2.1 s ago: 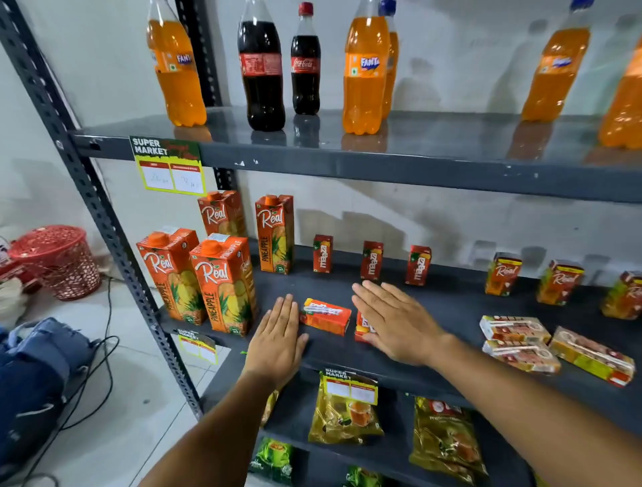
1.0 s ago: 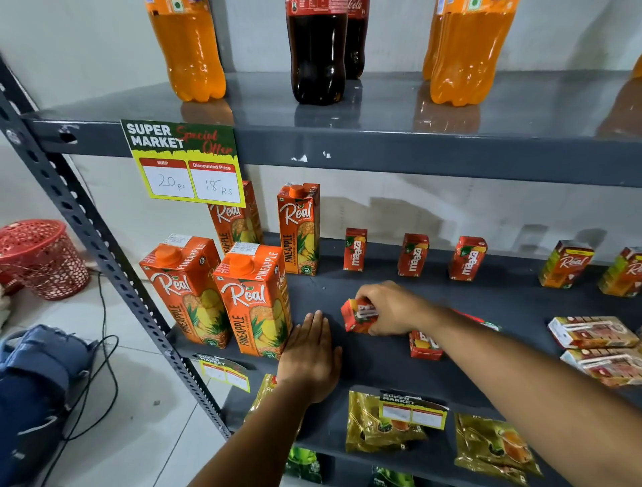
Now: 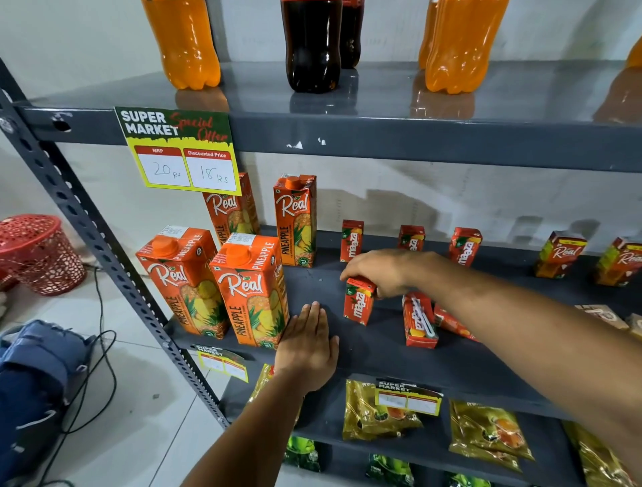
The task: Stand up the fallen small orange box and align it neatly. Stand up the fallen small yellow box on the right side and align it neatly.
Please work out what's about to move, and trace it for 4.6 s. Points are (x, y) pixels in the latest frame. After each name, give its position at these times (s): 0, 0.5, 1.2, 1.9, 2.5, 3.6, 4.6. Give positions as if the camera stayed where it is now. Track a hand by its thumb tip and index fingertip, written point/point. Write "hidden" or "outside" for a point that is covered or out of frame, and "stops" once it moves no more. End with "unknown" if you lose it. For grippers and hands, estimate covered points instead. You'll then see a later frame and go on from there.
small orange Maaza juice box: (419, 320) (419, 320) (405, 308) (403, 308) (407, 301) stops
small orange Maaza juice box: (453, 323) (453, 323) (453, 323) (453, 323) (465, 321) (464, 309) (465, 304)
left hand: (335, 332)/(319, 301) (334, 332)/(319, 302) (335, 332)/(320, 303) (335, 333)/(320, 304) (334, 333)/(320, 304) (334, 335)/(319, 308) (525, 394)/(501, 349)
right hand: (375, 300)/(342, 276) (402, 295)/(404, 276) (416, 292)/(403, 287) (393, 296)/(413, 277) (476, 350)/(481, 320) (473, 294)/(448, 274) outside

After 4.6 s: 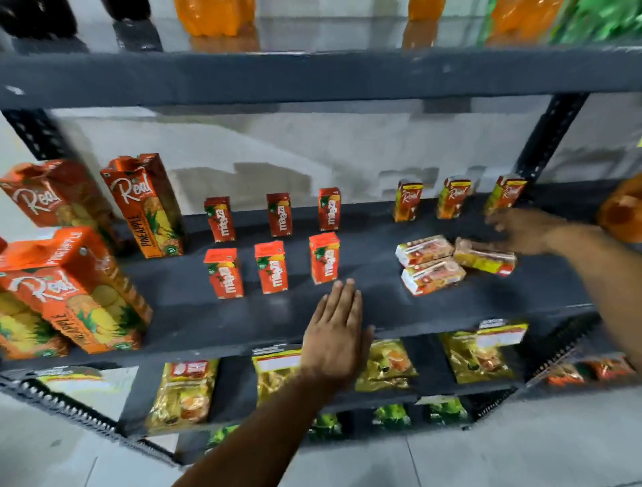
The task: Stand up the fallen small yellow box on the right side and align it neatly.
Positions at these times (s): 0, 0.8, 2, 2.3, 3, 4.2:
small yellow Real juice box: (485, 257) (508, 242) (513, 244) (515, 242) (532, 243) (537, 238)
left hand: (370, 323)/(354, 290) (391, 301)/(362, 277) stops
right hand: (489, 247)/(491, 225) (517, 248)/(510, 238) (526, 233)/(509, 227) (532, 239)/(506, 227) (534, 239)/(507, 223) (439, 289)/(421, 258)

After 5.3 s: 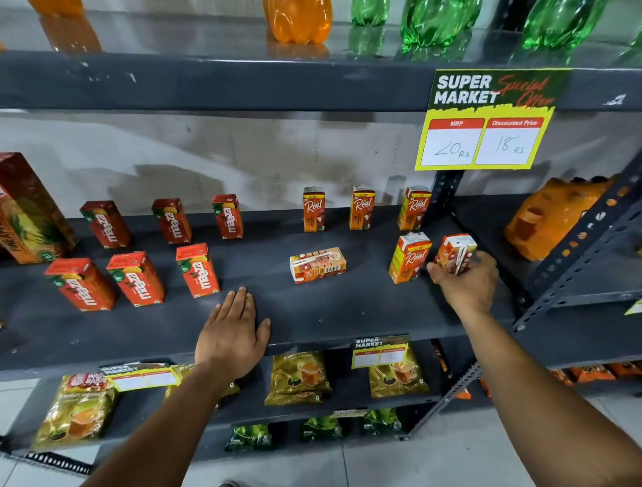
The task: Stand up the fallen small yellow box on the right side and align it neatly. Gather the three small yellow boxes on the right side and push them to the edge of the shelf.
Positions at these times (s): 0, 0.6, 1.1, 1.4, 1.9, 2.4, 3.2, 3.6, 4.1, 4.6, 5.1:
small yellow Real juice box: (409, 258) (409, 258) (409, 258) (409, 258) (409, 258) (409, 258) (409, 258) (409, 258) (409, 254) (406, 272) (414, 295)
small yellow Real juice box: (454, 255) (446, 257) (446, 257) (446, 257) (446, 257) (446, 257) (446, 257) (450, 255) (434, 253) (433, 273) (443, 294)
small yellow Real juice box: (318, 265) (318, 265) (318, 265) (305, 268) (348, 253) (344, 262) (352, 258) (353, 258) (381, 258) (377, 273) (380, 295)
left hand: (265, 316)/(247, 290) (265, 316)/(247, 290) (266, 316)/(247, 290) (266, 316)/(247, 289) (265, 316)/(247, 290) (265, 318)/(246, 292) (270, 315)/(250, 286) (353, 289)/(337, 250) (392, 283)/(378, 256) (394, 297)/(382, 269) (400, 323)/(383, 294)
right hand: (434, 264)/(465, 257) (468, 249)/(443, 245) (416, 258)/(396, 237) (324, 278)/(304, 243) (329, 265)/(358, 249) (331, 251)/(346, 229) (440, 236)/(438, 191) (440, 278)/(445, 245) (419, 285)/(410, 255) (409, 303)/(409, 273) (416, 328)/(418, 306)

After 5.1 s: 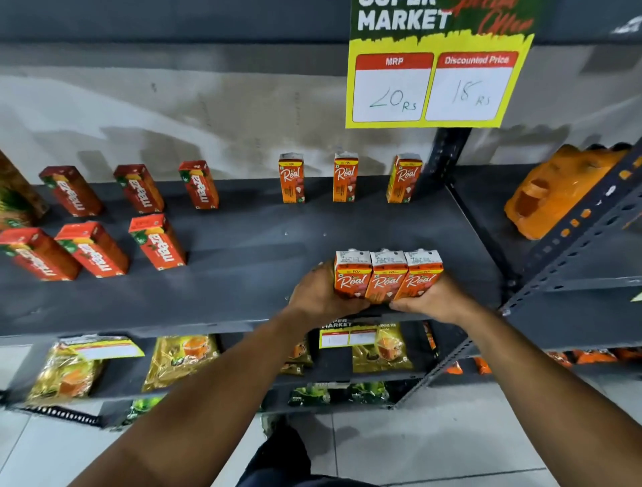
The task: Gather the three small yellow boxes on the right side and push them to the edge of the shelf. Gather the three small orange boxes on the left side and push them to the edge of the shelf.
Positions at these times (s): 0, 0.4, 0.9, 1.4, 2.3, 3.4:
small orange Maaza juice box: (38, 254) (38, 254) (38, 254) (38, 254) (71, 250) (52, 294)
small orange Maaza juice box: (93, 249) (93, 249) (93, 249) (93, 249) (93, 249) (60, 294)
small orange Maaza juice box: (157, 241) (157, 241) (157, 241) (157, 241) (145, 240) (88, 289)
left hand: (370, 305)/(356, 273) (371, 307)/(353, 272) (370, 322)/(349, 252) (237, 337)/(215, 289) (83, 277)/(76, 252) (60, 331)/(65, 294)
right hand: (389, 310)/(394, 287) (388, 309)/(393, 282) (406, 325)/(439, 238) (377, 358)/(367, 348) (153, 271)/(151, 242) (92, 332)/(83, 297)

